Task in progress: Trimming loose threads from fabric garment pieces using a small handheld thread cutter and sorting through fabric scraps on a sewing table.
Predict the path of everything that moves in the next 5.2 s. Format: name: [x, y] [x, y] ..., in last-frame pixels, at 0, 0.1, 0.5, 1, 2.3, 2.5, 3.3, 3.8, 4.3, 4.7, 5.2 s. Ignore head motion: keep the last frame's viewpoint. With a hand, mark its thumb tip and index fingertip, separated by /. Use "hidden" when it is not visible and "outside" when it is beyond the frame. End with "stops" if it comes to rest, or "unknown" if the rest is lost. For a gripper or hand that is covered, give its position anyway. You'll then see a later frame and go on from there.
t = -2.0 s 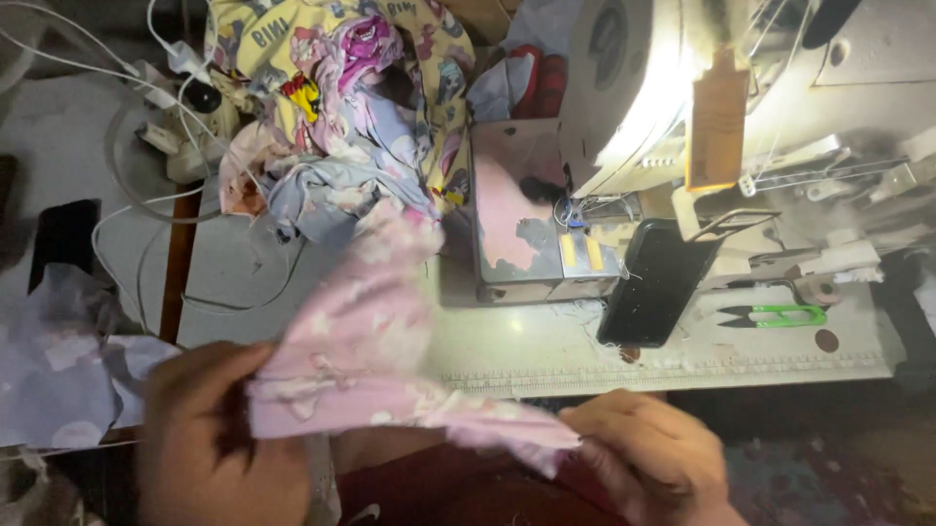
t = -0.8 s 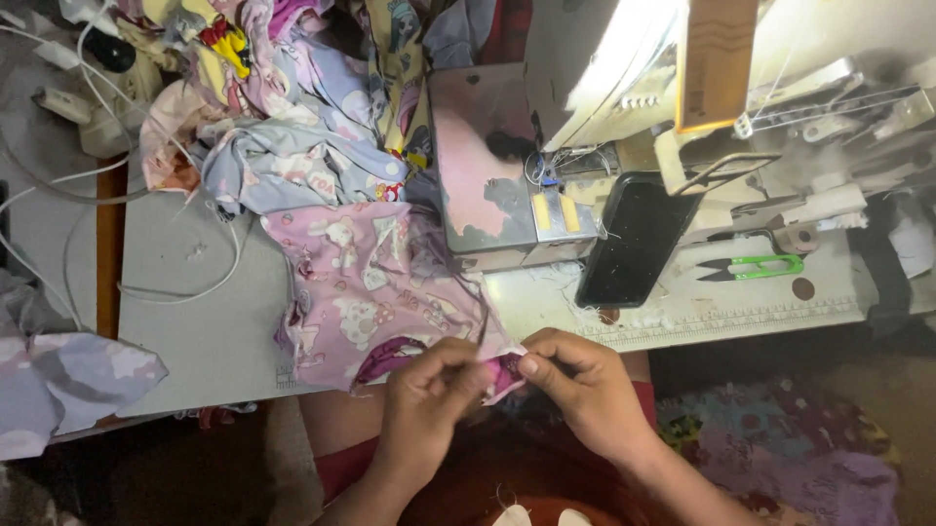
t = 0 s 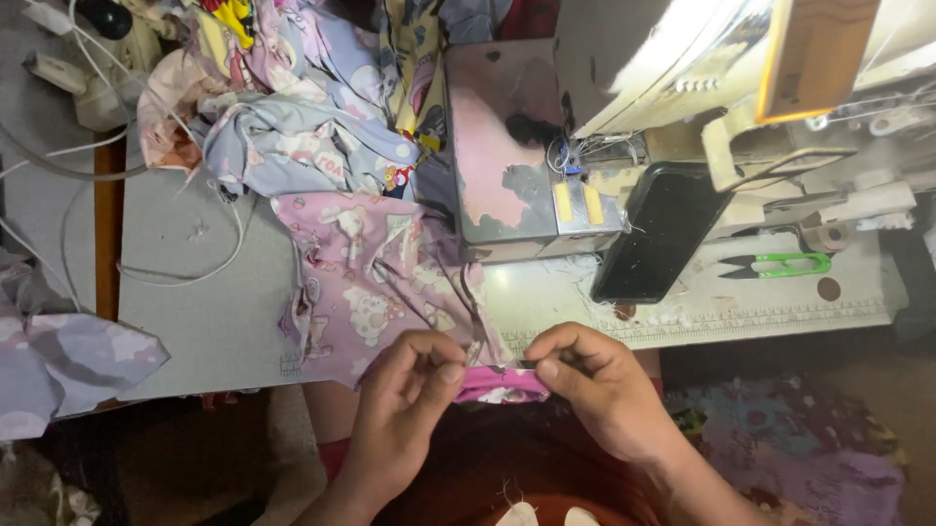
pink printed garment: [398, 300] [397, 297] [400, 296] [398, 293] [489, 229] [488, 231] [485, 227] [474, 214] [464, 224] [477, 275] [433, 204]
left hand: [464, 371]/[464, 362] [486, 388]/[485, 368] [460, 362]/[475, 359] [486, 394]/[480, 371] [550, 125]/[540, 105] [548, 125]/[529, 111] [534, 115]/[526, 17] [546, 103]/[542, 106] [529, 126]/[476, 142] [556, 170]/[558, 197] [329, 244]/[325, 190]
right hand: [540, 368]/[530, 359] [549, 367]/[539, 357] [546, 405]/[538, 381] [526, 387]/[525, 358] [592, 235]/[572, 282] [590, 235]/[570, 276] [576, 236]/[585, 206] [602, 227]/[592, 189] [623, 233]/[599, 212] [587, 210]/[565, 189] [571, 260]/[562, 270]

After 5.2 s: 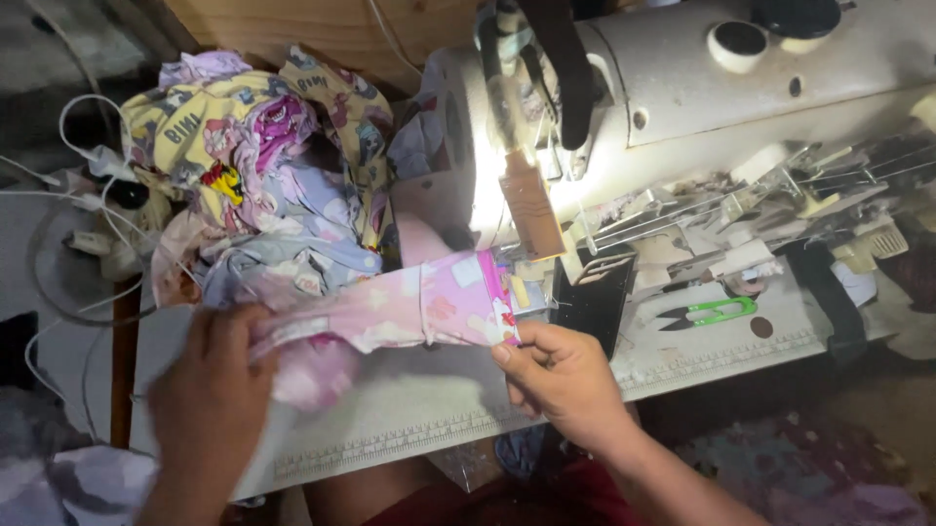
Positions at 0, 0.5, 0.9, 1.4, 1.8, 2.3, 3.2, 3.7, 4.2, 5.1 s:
pink printed garment: [380, 319] [366, 296] [418, 316] [381, 310] [352, 294] [348, 299] [376, 301] [344, 323] [339, 329] [306, 346]
green thread snips: [708, 313] [708, 313] [708, 313] [708, 313] [708, 313] [708, 313] [708, 313] [708, 313] [708, 313] [723, 333]
left hand: [299, 363]/[293, 318] [513, 325]/[500, 320] [469, 279]/[448, 277] [500, 352]/[494, 375] [465, 322]/[459, 315] [464, 312]/[461, 308] [456, 309]/[448, 355] [469, 270]/[450, 292] [478, 258]/[456, 272] [415, 343]/[389, 319]
right hand: [498, 351]/[494, 360] [502, 357]/[501, 367] [495, 362]/[493, 364] [499, 357]/[490, 343] [495, 348]/[489, 338] [502, 368]/[497, 361] [508, 333]/[502, 310] [815, 361]/[841, 373] outside [732, 336]/[722, 320]

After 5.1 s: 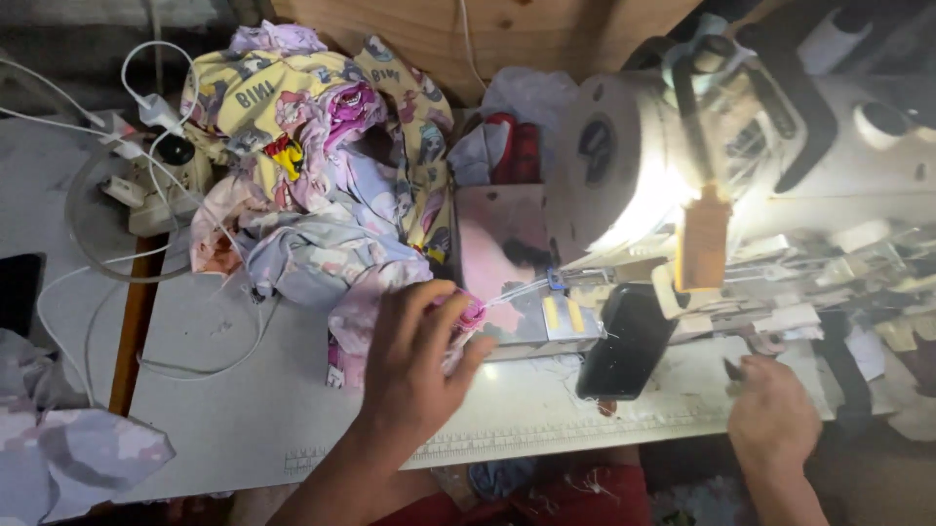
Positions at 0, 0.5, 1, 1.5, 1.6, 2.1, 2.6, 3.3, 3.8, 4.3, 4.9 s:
pink printed garment: [377, 319] [399, 308] [387, 319] [393, 327] [402, 329] [405, 332] [405, 334] [401, 352] outside [483, 504] [475, 396]
green thread snips: [739, 374] [520, 321] [536, 371] [552, 416] [584, 380] [510, 387] [521, 401] [657, 383] [722, 374] stops
left hand: [484, 334]/[463, 306] [466, 337]/[462, 354] [475, 380]/[470, 393] [504, 381]/[499, 381] [471, 370]/[468, 372] [484, 409]/[478, 409] [509, 443]/[496, 441] [447, 397]/[431, 393] outside [331, 462]/[370, 434] [490, 349]/[477, 337]
right hand: [751, 377]/[739, 361] [511, 332]/[523, 304] [490, 365]/[491, 354] [500, 425]/[534, 380] [552, 408]/[580, 336] [506, 394]/[515, 371] [526, 413]/[533, 394] [666, 378]/[665, 372] outside outside [562, 444]/[566, 450]

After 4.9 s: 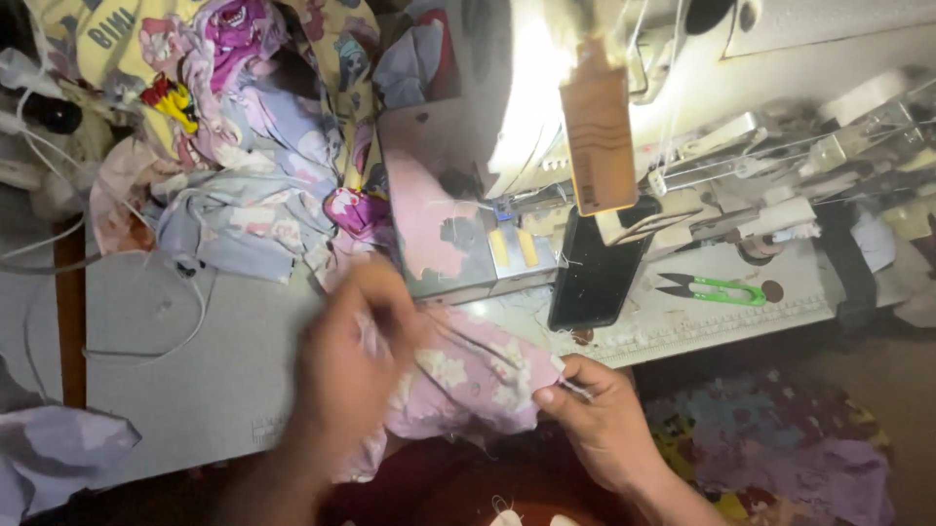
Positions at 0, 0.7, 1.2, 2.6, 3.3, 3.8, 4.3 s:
pink printed garment: [431, 358] [404, 379] [417, 396] [444, 334] [442, 327] [429, 287] [376, 378]
left hand: [432, 309]/[413, 299] [446, 423]/[441, 406] [458, 448]/[457, 449] [486, 193]/[443, 215] [487, 135]/[443, 17] [392, 282]/[381, 288] outside
right hand: [539, 390]/[545, 394] [512, 417]/[500, 411] [512, 459]/[515, 427] [520, 316]/[509, 344] [525, 322]/[531, 364] [545, 307]/[528, 350] [319, 396]/[346, 381]

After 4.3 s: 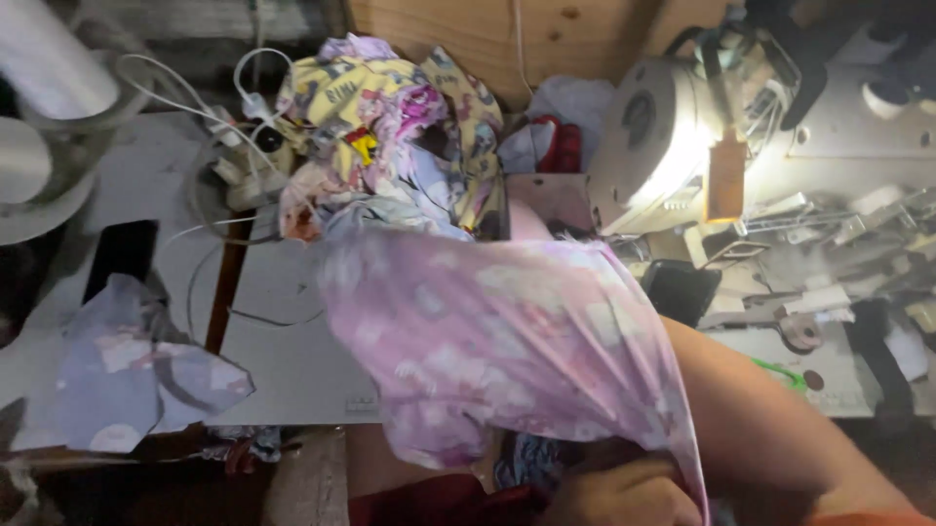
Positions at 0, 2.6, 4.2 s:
pink printed garment: [512, 336] [486, 381] [506, 380]
left hand: [643, 470]/[639, 504] [287, 443]/[313, 398] [192, 405]/[232, 363]
right hand: [442, 360]/[457, 358] [586, 365]/[564, 375] [587, 333]/[559, 331]

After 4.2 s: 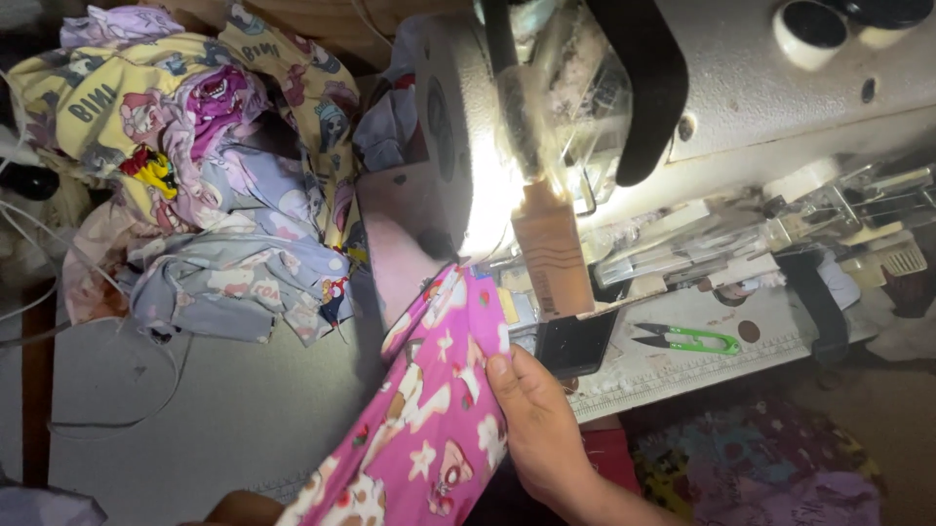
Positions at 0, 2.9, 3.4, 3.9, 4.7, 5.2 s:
pink printed garment: [424, 409] [379, 312] [350, 308] [343, 309] [302, 374] [298, 374]
green thread snips: [687, 339] [687, 339] [687, 339] [687, 339] [601, 378] [437, 386]
left hand: outside/[86, 471] [241, 373]/[167, 353] [460, 249]/[443, 255] [458, 245]/[442, 255] [388, 371]/[371, 342] [390, 390]/[389, 378]
right hand: [492, 358]/[464, 355] [560, 355]/[535, 381] unknown

